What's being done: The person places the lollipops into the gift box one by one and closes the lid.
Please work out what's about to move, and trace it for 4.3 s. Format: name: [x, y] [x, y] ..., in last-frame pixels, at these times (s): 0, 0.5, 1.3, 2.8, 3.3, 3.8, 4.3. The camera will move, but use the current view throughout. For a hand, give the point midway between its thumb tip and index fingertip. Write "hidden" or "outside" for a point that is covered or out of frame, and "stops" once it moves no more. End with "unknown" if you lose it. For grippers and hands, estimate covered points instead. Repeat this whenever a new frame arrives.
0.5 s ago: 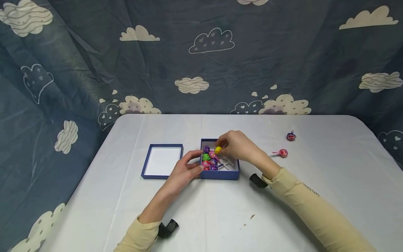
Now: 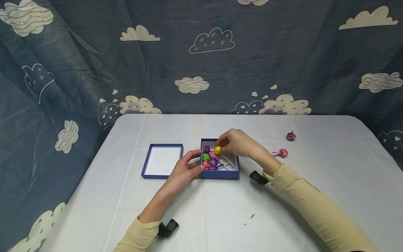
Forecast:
right hand: [223, 149] [223, 149] [225, 149] [226, 147] [234, 144] [248, 141] [270, 143]

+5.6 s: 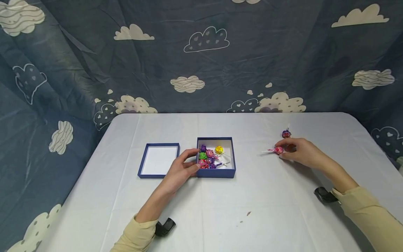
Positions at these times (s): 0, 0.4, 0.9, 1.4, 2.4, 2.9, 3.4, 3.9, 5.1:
pink-red lollipop: [279, 150] [278, 150] [278, 144] [278, 143] [273, 142] [266, 142] [255, 142] [244, 140] [220, 147]
right hand: [282, 152] [281, 151] [280, 146] [281, 143] [275, 142] [269, 142] [258, 143] [247, 140] [225, 147]

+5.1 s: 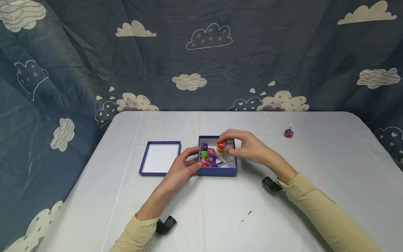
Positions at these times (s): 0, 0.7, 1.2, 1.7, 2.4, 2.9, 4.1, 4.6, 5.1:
pink-red lollipop: [222, 146] [222, 147] [223, 149] [220, 152] [220, 157] stops
right hand: [227, 146] [228, 148] [229, 150] [226, 152] [225, 157] [226, 157] [250, 134] [276, 132] [292, 130]

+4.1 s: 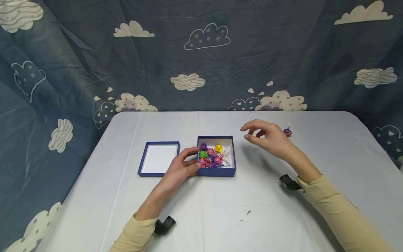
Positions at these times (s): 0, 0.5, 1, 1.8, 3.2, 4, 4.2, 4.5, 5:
purple and red lollipop: [287, 132] [287, 132] [287, 133] [286, 133] [278, 131] [259, 134] [251, 134] [239, 132] [221, 138]
right hand: [249, 134] [274, 132] [290, 130] [290, 133] [280, 132] [262, 135] [255, 135] [243, 134] [226, 139]

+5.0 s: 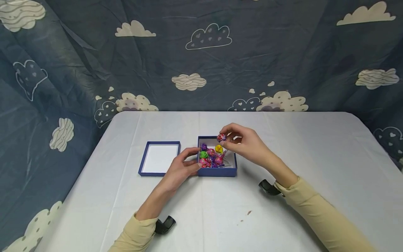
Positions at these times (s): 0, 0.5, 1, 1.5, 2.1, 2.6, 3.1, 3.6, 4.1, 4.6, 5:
purple and red lollipop: [222, 138] [215, 141] [212, 144] stops
right hand: [226, 139] [220, 143] [217, 144] [216, 145] [216, 145] [217, 145] [219, 145] [220, 144] [223, 148] [218, 153] [208, 161]

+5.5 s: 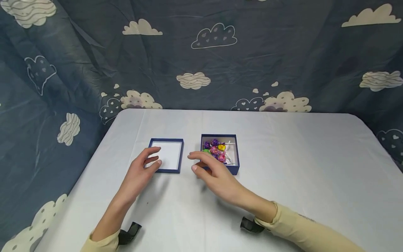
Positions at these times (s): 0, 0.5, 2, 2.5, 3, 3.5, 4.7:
blue gift box lid with white interior: [164, 155] [164, 155] [159, 157] [154, 155] [153, 149] [160, 142] [198, 133]
left hand: [168, 154] [151, 152] [148, 155] [142, 154] [141, 148] [147, 144] [183, 137]
right hand: [196, 162] [179, 166] [182, 157] [178, 154] [179, 147] [188, 141] [227, 133]

